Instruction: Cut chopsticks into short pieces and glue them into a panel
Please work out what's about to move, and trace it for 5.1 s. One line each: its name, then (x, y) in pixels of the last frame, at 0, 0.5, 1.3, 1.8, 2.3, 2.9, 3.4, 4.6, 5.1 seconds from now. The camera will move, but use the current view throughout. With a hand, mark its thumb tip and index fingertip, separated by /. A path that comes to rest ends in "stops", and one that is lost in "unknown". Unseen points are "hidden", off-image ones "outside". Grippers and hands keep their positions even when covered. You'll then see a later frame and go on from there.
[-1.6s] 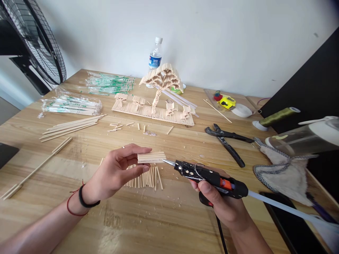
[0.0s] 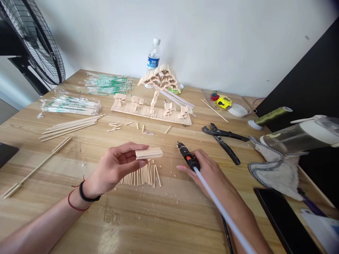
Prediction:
black hot glue gun: (190, 158) (179, 155) stops
small curved panel of glued chopstick pieces: (149, 153) (154, 164) (160, 178) (160, 179) (159, 180) (164, 177) (163, 181) (163, 181) (163, 175)
left hand: (147, 163)/(149, 148) (152, 172)/(157, 160) (157, 180)/(159, 162) (158, 179)/(154, 165) (156, 175)/(151, 164) (158, 204)/(165, 161) (156, 202)/(163, 166) (156, 202)/(163, 166) (158, 195)/(161, 147)
right hand: (177, 162)/(188, 162) (185, 161)/(181, 157) (166, 179)/(160, 171) (165, 180)/(158, 165) (161, 197)/(158, 158) (160, 204)/(164, 159) (158, 208)/(163, 163) (161, 200)/(162, 164) (164, 197)/(162, 158)

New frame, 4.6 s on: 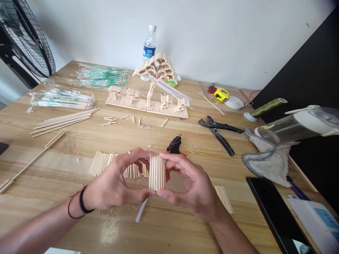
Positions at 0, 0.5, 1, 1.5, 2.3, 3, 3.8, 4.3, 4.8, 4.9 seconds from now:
small curved panel of glued chopstick pieces: (157, 173) (157, 167) (154, 167) (155, 170) (156, 179) (156, 175) (160, 167) (167, 169) (172, 168) (172, 168)
left hand: (151, 193)/(158, 159) (153, 187)/(155, 140) (151, 185)/(155, 146) (152, 186)/(157, 151) (154, 196)/(163, 162) (155, 196)/(160, 159) (157, 188)/(157, 149) (147, 164)/(148, 165) (146, 160)/(141, 174) (151, 167)/(151, 169)
right hand: (156, 192)/(157, 156) (158, 188)/(157, 150) (156, 189)/(154, 151) (163, 172)/(158, 174) (164, 178)/(159, 181) (164, 175)/(162, 182) (166, 165)/(163, 167) (168, 170)/(167, 167) stops

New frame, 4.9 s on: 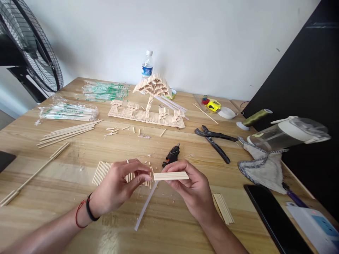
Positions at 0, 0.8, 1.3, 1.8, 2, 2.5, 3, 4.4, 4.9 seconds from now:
small curved panel of glued chopstick pieces: (171, 176) (160, 173) (155, 171) (155, 174) (155, 175) (155, 172) (156, 167) (159, 172) (156, 176)
left hand: (151, 175)/(151, 177) (144, 171)/(148, 173) (144, 167)/(148, 168) (144, 169)/(148, 171) (145, 169)/(148, 172) (144, 168)/(148, 170) (143, 163)/(145, 157) (151, 190)/(157, 154) (151, 194)/(157, 158)
right hand: (166, 176)/(169, 175) (162, 175)/(162, 171) (167, 171)/(166, 167) (166, 172)/(166, 172) (167, 173)/(166, 173) (168, 170)/(166, 171) (171, 168)/(169, 169) (158, 186)/(161, 157) (154, 196)/(160, 160)

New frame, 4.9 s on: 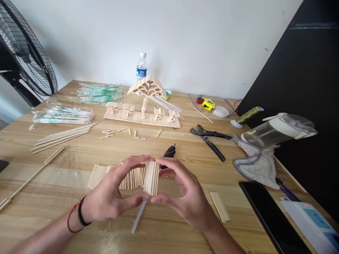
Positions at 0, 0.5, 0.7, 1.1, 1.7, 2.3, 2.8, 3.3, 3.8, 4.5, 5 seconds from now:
small curved panel of glued chopstick pieces: (151, 178) (150, 179) (150, 181) (150, 176) (151, 175) (152, 177) (151, 177) (158, 169) (161, 163) (158, 167) (157, 169)
left hand: (146, 196)/(151, 159) (147, 198)/(151, 167) (147, 197)/(150, 168) (147, 198)/(147, 159) (146, 193)/(147, 160) (146, 192)/(146, 162) (147, 193)/(149, 163) (136, 164)/(147, 162) (140, 168)/(135, 168) (133, 160)/(131, 160) (125, 149)/(121, 149)
right hand: (149, 198)/(155, 161) (149, 199)/(153, 163) (147, 199)/(152, 164) (153, 193)/(151, 158) (155, 193)/(150, 160) (152, 194)/(151, 161) (152, 193)/(150, 163) (162, 180)/(157, 156) (164, 174)/(160, 153) (160, 179)/(158, 154) (160, 180)/(157, 155)

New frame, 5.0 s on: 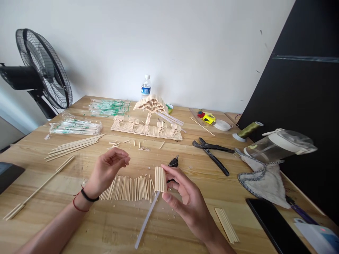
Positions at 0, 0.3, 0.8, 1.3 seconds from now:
small curved panel of glued chopstick pieces: (160, 179) (156, 181) (155, 179) (163, 171)
left hand: (131, 159)/(127, 159) (121, 150)/(118, 154) (130, 158)/(132, 153) (165, 190)/(162, 154)
right hand: (163, 191)/(160, 166) (160, 192)/(160, 166) (158, 190)/(160, 163) (165, 183)/(166, 157)

